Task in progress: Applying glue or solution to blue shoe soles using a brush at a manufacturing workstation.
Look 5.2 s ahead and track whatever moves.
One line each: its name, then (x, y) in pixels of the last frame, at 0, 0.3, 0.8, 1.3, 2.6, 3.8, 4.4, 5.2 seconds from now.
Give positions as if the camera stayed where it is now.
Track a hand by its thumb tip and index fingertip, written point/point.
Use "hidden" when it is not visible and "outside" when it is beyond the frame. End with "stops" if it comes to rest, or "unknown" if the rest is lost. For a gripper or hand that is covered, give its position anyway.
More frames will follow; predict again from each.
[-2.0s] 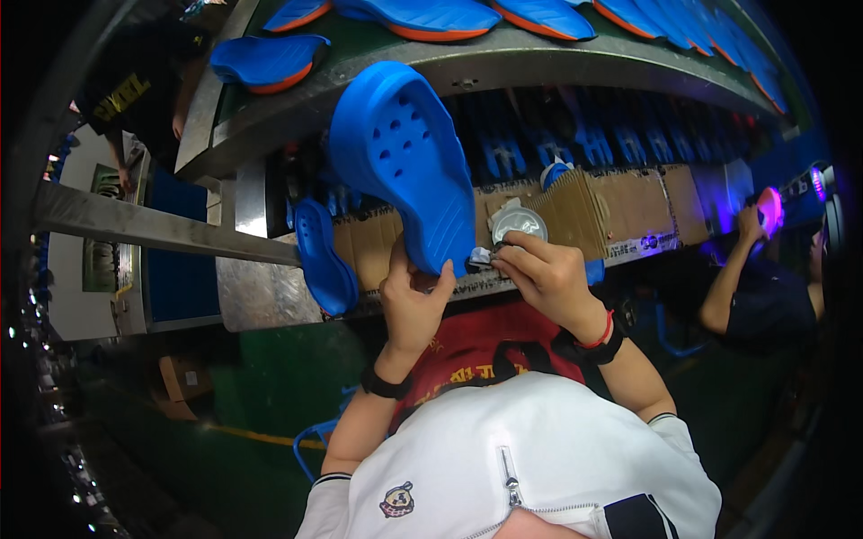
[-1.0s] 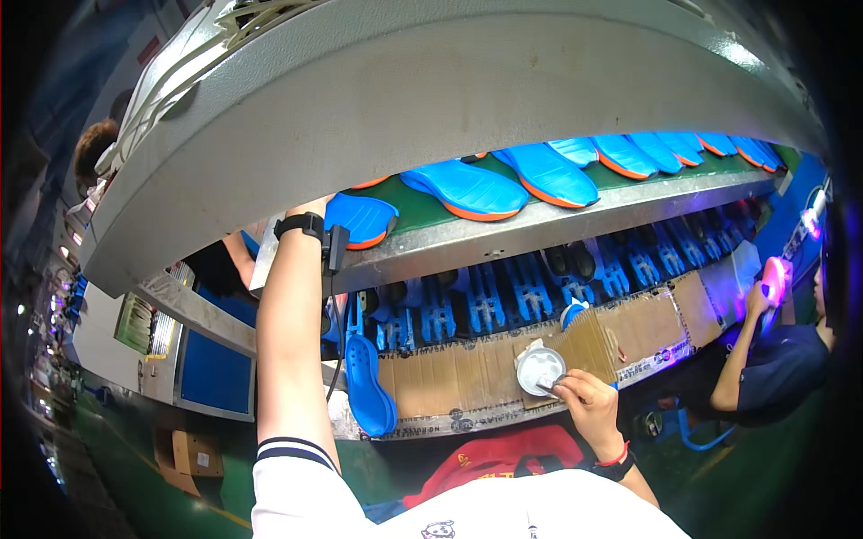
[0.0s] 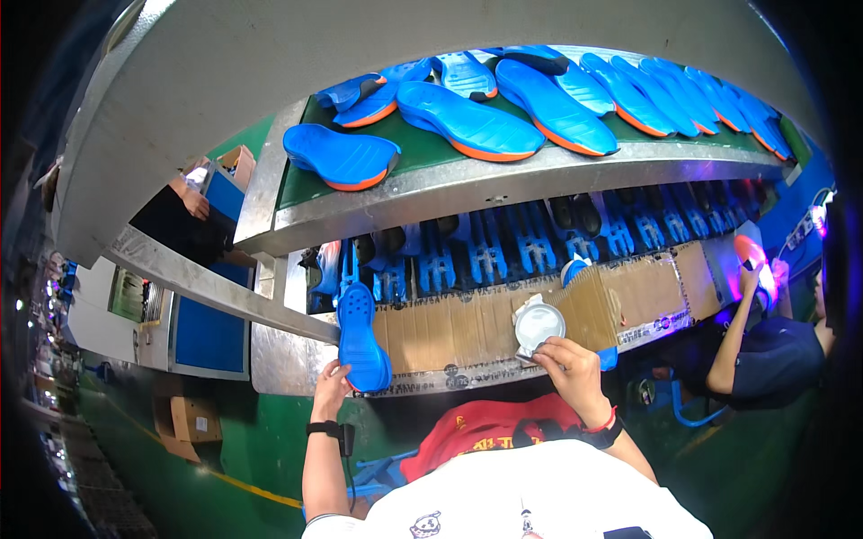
small glue brush with white tip: (527, 356) (526, 353) (488, 346) (486, 352) (550, 338) (490, 349) (481, 360) (525, 334)
blue and orange shoe sole: (360, 338) (382, 337) (395, 290) (400, 290) (307, 163) stops
blue and orange shoe sole: hidden (378, 353) (378, 353) (378, 353) (378, 353) (385, 295) (401, 291) (377, 276)
left hand: (351, 369)/(348, 360) (416, 385)/(402, 356) (450, 356)/(424, 334) (454, 355)/(436, 339) (333, 276)/(312, 266) (438, 362)/(406, 338) (450, 364)/(431, 354) (431, 351)/(397, 330)
right hand: (541, 358)/(545, 352) (541, 356)/(544, 351) (507, 356)/(509, 346) (503, 359)/(504, 348) (555, 348)/(560, 341) (509, 353)/(514, 346) (498, 366)/(501, 355) (538, 341)/(542, 334)

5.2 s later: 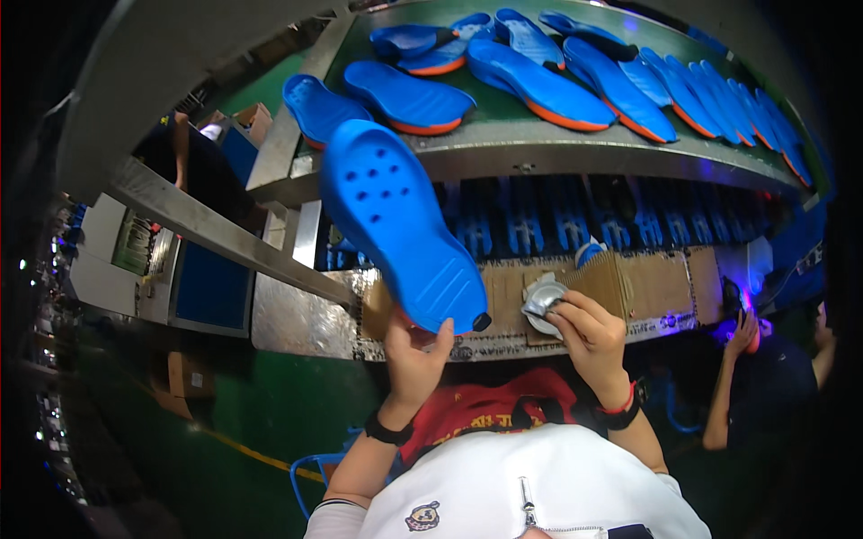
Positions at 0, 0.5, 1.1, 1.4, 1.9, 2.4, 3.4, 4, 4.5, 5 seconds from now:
small glue brush with white tip: (542, 309) (542, 328) (537, 328) (539, 334) (527, 336) (547, 340) (556, 346) (590, 358) (594, 356) hidden
blue and orange shoe sole: (402, 226) (271, 144) (296, 129) (299, 124) (317, 113) (344, 100) stops
left hand: (444, 316)/(410, 291) (265, 167)/(254, 159) (285, 158)/(286, 153) (284, 153)/(287, 146) (299, 138)/(303, 132) (375, 118)/(349, 88) (603, 181)/(578, 123) (671, 199)/(656, 142) (660, 192)/(657, 131) (616, 116)/(555, 90)
right hand: (554, 318)/(560, 311) (558, 333)/(564, 327) (551, 334)/(555, 329) (551, 340)/(556, 335) (539, 340)/(543, 335) (559, 345)/(560, 342) (566, 351)/(568, 346) (599, 363)/(600, 361) (603, 360)/(605, 358) unknown

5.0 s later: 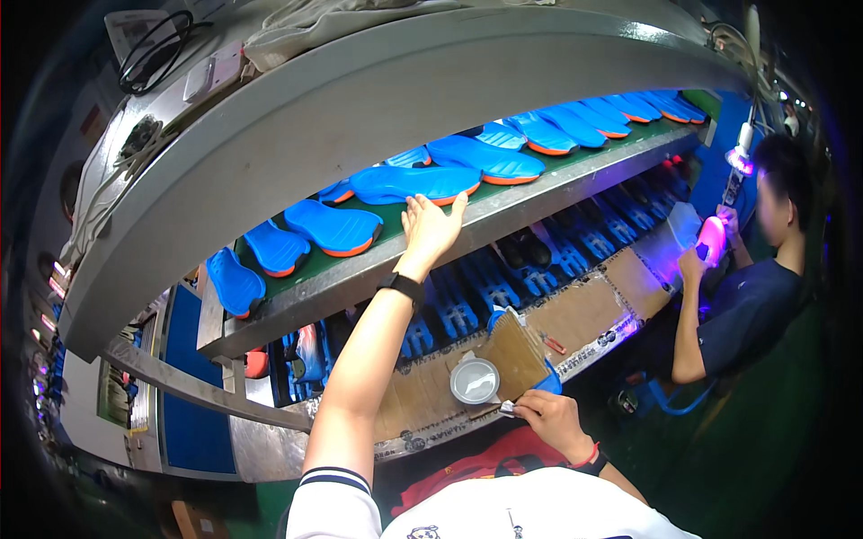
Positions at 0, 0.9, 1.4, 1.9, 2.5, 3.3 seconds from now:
blue and orange shoe sole: (235, 283) (235, 283) (251, 274) (257, 267) stops
left hand: (464, 196)/(412, 195) (352, 225)/(311, 221) (242, 287)/(240, 292) (265, 289)/(231, 275) (360, 213)/(349, 202) (322, 200)/(313, 195)

